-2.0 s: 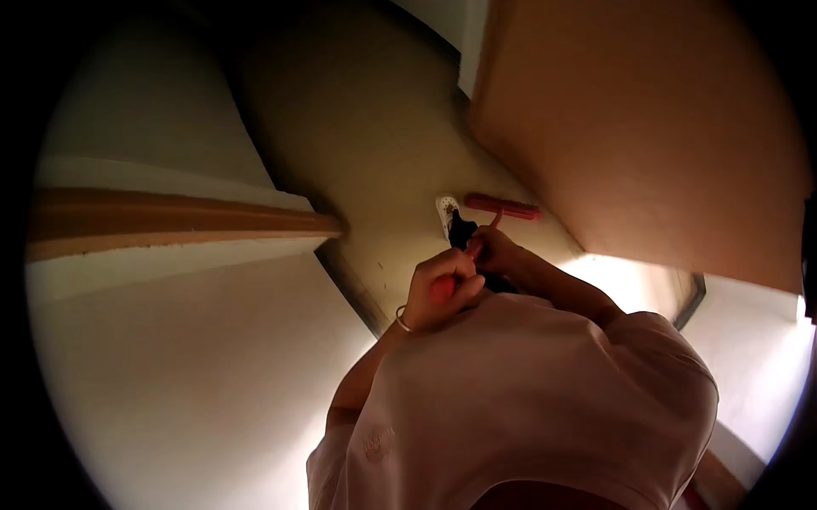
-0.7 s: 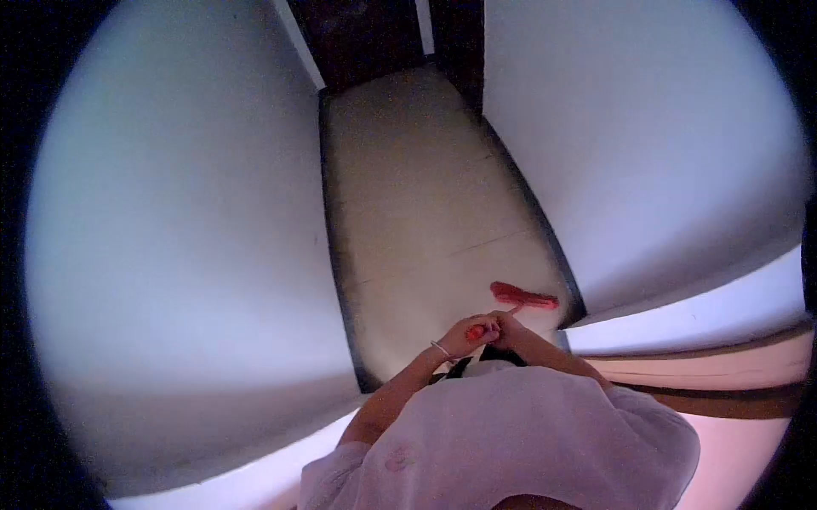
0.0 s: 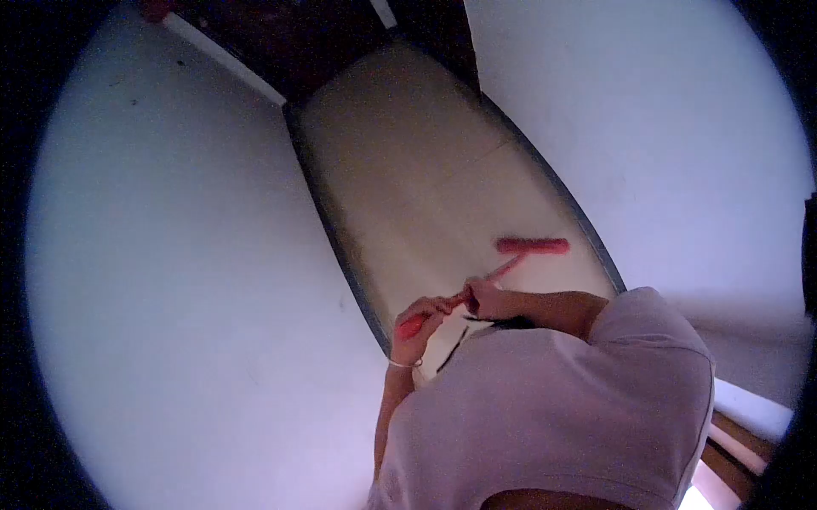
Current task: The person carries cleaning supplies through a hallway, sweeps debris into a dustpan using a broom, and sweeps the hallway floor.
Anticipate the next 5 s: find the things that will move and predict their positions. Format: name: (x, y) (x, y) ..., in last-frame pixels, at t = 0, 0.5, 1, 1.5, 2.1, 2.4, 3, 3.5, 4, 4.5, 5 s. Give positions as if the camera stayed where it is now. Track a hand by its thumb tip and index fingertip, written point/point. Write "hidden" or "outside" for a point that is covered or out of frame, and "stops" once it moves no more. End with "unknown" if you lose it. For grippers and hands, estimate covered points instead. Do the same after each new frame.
red broom: (498, 273) (379, 190) (259, 119) (283, 33) (271, 19) (231, 60) outside outside outside (180, 48) (152, 161)
left hand: (438, 315)/(438, 316) (326, 245)/(325, 232) (172, 136)/(174, 137) (205, 49)/(204, 43) (209, 37)/(213, 36) (180, 61)/(181, 62) outside outside outside (112, 54)/(111, 59) (110, 238)/(111, 231)
right hand: (471, 311)/(472, 300) (390, 221)/(393, 226) (279, 178)/(282, 178) (286, 81)/(288, 83) (282, 56)/(282, 57) (240, 98)/(242, 101) (278, 15)/(279, 17) (250, 12)/(249, 14) (226, 7)/(226, 7) (171, 91)/(172, 91) (185, 174)/(192, 179)

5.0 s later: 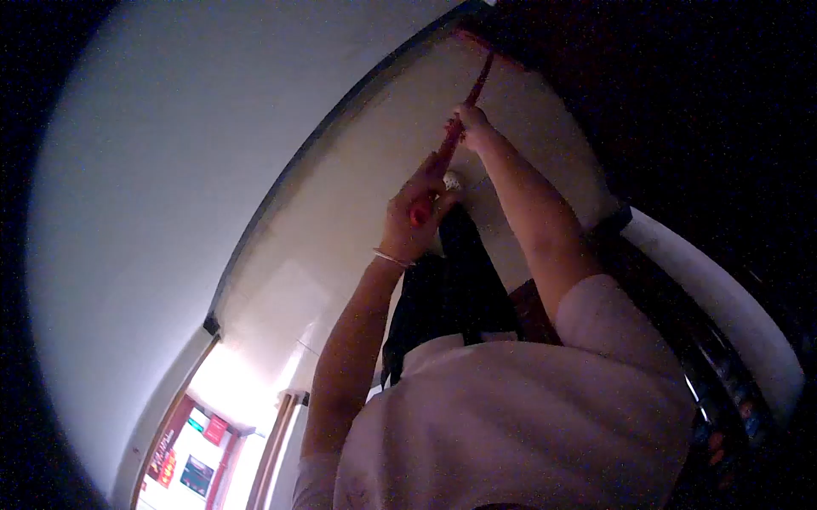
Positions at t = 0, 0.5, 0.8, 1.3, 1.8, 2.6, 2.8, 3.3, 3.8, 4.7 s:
red broom: (471, 99) (335, 463) outside (745, 258) (770, 294) (602, 252) (628, 261) (642, 322) (568, 343) (403, 269)
left hand: (439, 209)/(436, 194) outside outside (764, 372)/(762, 362) unknown
right hand: (451, 110)/(449, 116) (332, 458)/(334, 459) outside (693, 271)/(695, 277) (705, 333)/(706, 338) (498, 265)/(495, 274) (509, 253)/(505, 257) (604, 290)/(597, 291) (540, 325)/(534, 326) (377, 252)/(375, 251)

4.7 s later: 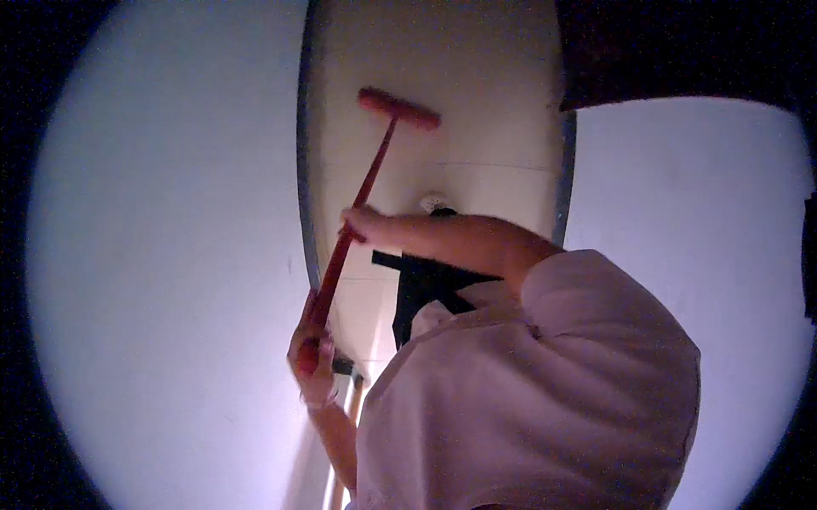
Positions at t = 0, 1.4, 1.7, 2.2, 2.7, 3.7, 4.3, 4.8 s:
red broom: (363, 194) (381, 245) (401, 381) (523, 234) (519, 259) (461, 365) (567, 401) (476, 421)
left hand: (332, 333)/(327, 320) (408, 324)/(403, 321) (453, 472)/(448, 473) (524, 360)/(519, 354) (511, 396)/(496, 393) (414, 472)/(411, 470) (525, 451)/(530, 446) outside
right hand: (345, 214)/(345, 216) (380, 251)/(381, 255) (408, 395)/(409, 398) (494, 235)/(493, 239) (473, 281)/(473, 296) (417, 356)/(415, 364) (539, 376)/(534, 378) (421, 410)/(417, 418)

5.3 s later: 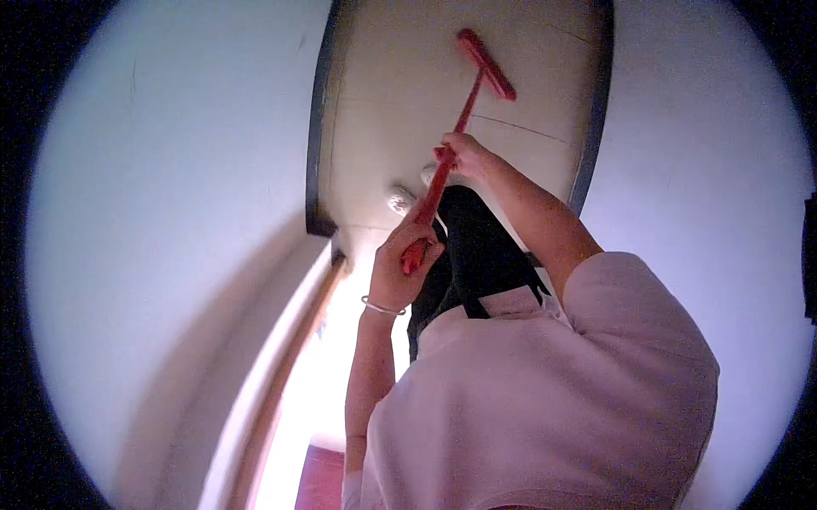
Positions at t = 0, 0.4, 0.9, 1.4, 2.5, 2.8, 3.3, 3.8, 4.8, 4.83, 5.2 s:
red broom: (460, 126) (398, 243) (415, 269) (410, 397) (397, 348) (384, 390) (415, 402) (418, 398) (360, 435) (358, 437) (362, 450)
left hand: (437, 248)/(431, 234) (408, 405)/(402, 397) (447, 381)/(437, 374) (434, 453)/(429, 453) (419, 402)/(413, 402) (390, 443)/(387, 442) (391, 444)/(389, 443) (398, 440)/(398, 439) (362, 471)/(360, 470) (361, 474)/(359, 473) (371, 487)/(371, 487)
right hand: (437, 140)/(437, 144) (377, 251)/(381, 254) (402, 269)/(407, 275) (407, 396)/(411, 399) (398, 331)/(402, 334) (380, 386)/(383, 390) (401, 385)/(399, 383) (406, 381)/(405, 383) (354, 425)/(358, 425) (353, 429)/(357, 429) (359, 448)/(360, 450)

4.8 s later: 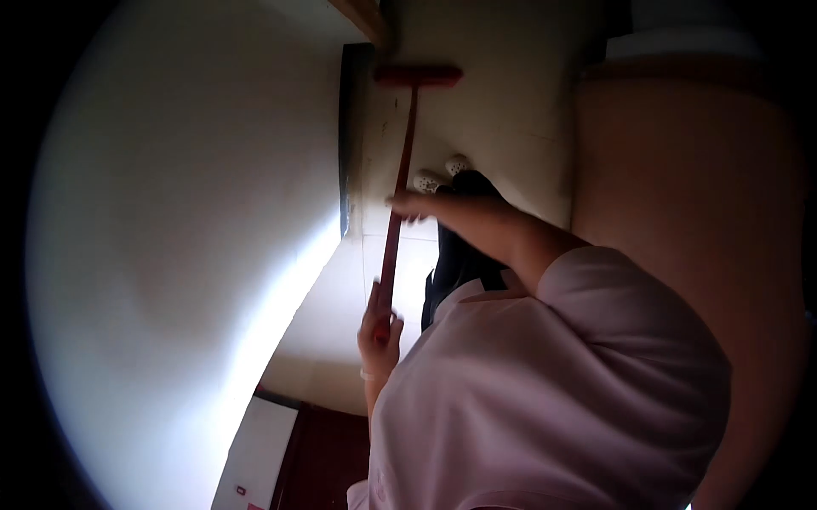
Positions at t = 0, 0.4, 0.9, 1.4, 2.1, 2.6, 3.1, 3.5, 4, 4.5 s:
red broom: (402, 177) (408, 229) (437, 239) (405, 410) (523, 470) (488, 430) (445, 499) (524, 492) (605, 457) (663, 407)
left hand: (399, 318)/(394, 312) (435, 362)/(435, 362) (442, 365)/(437, 359) (397, 488)/(394, 488) outside (439, 498)/(435, 498) outside outside (567, 499)/(571, 496) (643, 435)/(645, 432)
right hand: (386, 204)/(396, 217) (396, 268)/(399, 279) (418, 240)/(423, 247) (383, 407)/(386, 410) (502, 425)/(501, 423) (460, 389)/(458, 391) (413, 477)/(413, 477) (497, 462)/(496, 460) (591, 435)/(589, 433) (655, 396)/(650, 391)

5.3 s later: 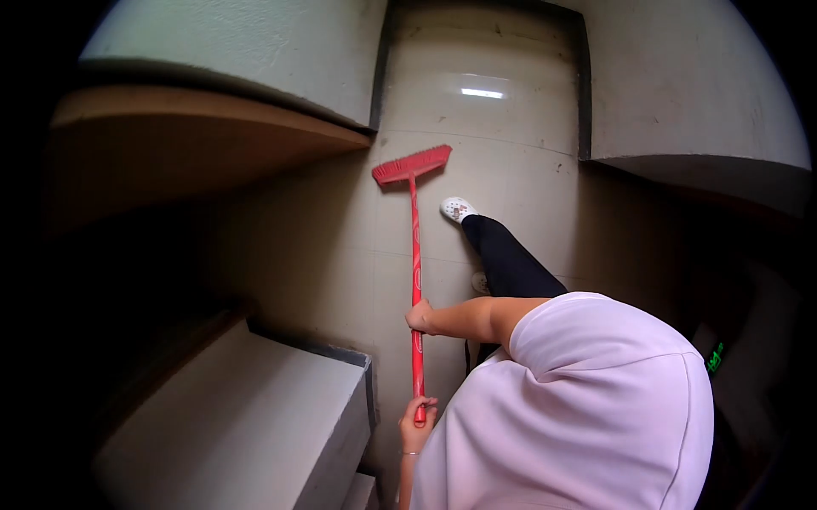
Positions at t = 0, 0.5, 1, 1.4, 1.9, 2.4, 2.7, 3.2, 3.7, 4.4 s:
red broom: (416, 278) (462, 334) (586, 119) (581, 157) (508, 319) (406, 414) (370, 357) (363, 419) (329, 389) (386, 409)
left hand: (433, 407)/(426, 400) (479, 445)/(470, 439) (583, 191)/(599, 202) (590, 236)/(589, 251) (489, 413)/(490, 410) (441, 482)/(432, 472) (398, 425)/(394, 421) (378, 486)/(377, 486) (356, 434)/(356, 432) (423, 468)/(420, 469)
right hand: (410, 313)/(417, 310) (445, 344)/(442, 349) (553, 134)/(554, 140) (557, 179)/(558, 187) (491, 335)/(494, 345) (417, 408)/(423, 409) (384, 348)/(388, 350) (385, 431)/(387, 433) (348, 389)/(359, 386) (410, 404)/(414, 403)

